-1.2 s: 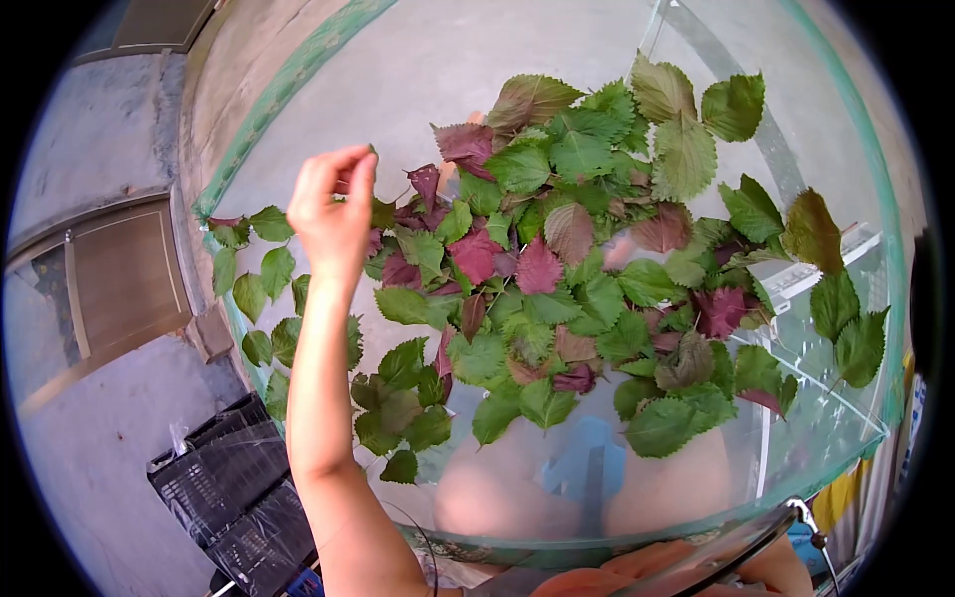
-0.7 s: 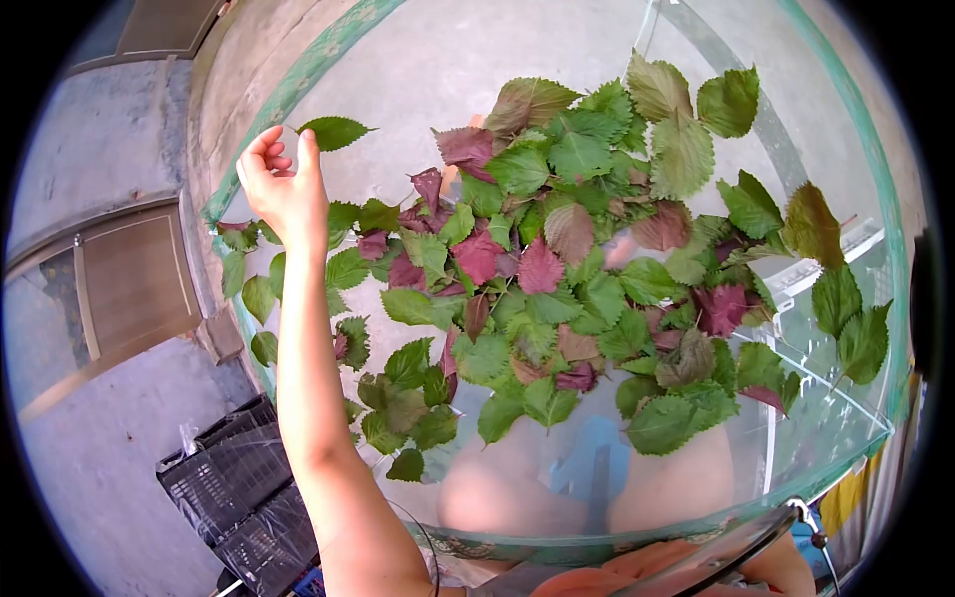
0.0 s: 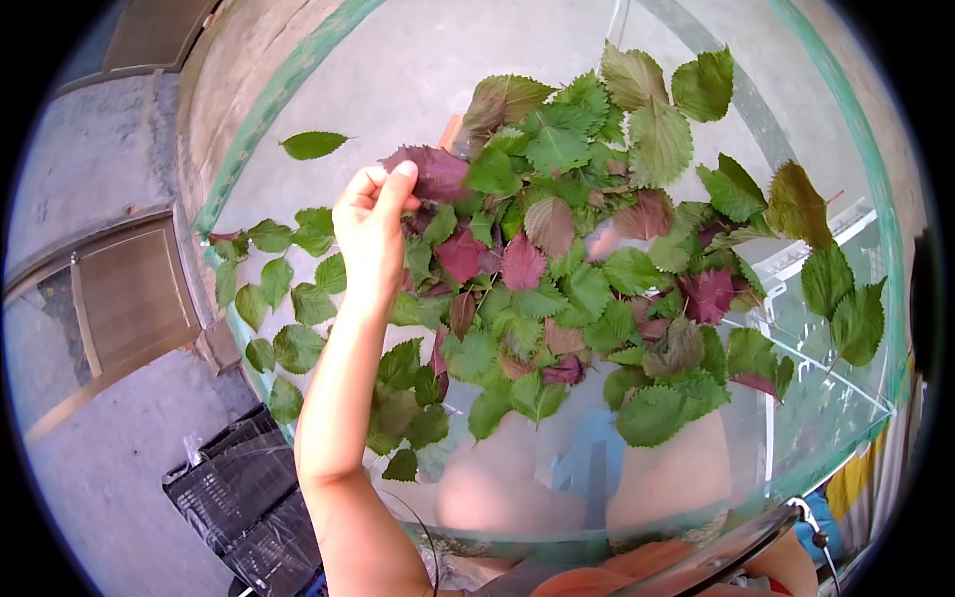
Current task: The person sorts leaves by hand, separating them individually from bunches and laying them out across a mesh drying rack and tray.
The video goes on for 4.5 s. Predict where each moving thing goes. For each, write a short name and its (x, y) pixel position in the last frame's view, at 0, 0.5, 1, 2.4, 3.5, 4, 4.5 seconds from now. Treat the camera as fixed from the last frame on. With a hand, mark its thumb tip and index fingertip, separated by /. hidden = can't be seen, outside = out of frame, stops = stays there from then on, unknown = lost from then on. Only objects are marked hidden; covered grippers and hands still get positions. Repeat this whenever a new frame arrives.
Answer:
green leaf with purple underside: (430, 172) outside outside outside outside outside (481, 596)
left hand: (410, 168)/(406, 190) outside outside outside outside outside outside
right hand: outside outside/(564, 589) outside outside outside outside outside

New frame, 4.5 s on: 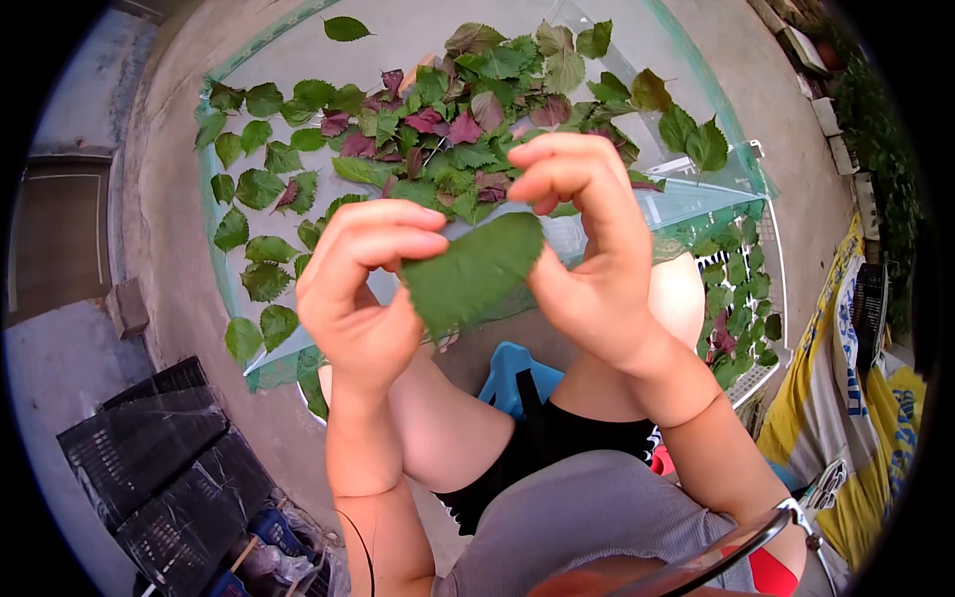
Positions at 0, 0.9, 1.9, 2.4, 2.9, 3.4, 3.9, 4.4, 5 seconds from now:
green leaf with purple underside: (470, 273) (469, 250) stops
bright green serrated leaf: hidden hidden (555, 93) (631, 50) (622, 58) stops
olive green serrated leaf: (473, 39) (473, 39) (473, 39) (473, 39) (492, 41) (487, 20) outside outside outside
small dark leaf: hidden hidden hidden hidden hidden hidden hidden (416, 23) (465, 22)
left hand: (423, 249)/(422, 230) (500, 206)/(486, 193) (557, 90)/(548, 88) (632, 45)/(619, 39) (512, 46)/(493, 24) (479, 34)/(470, 31) (437, 27)/(450, 1) (413, 28)/(409, 4) (469, 30)/(458, 23)
right hand: (535, 228)/(535, 201) (470, 451)/(466, 422) (517, 404)/(497, 361) (575, 306)/(570, 276) (586, 327)/(577, 291) (558, 334)/(547, 292) (531, 344)/(515, 297) stops

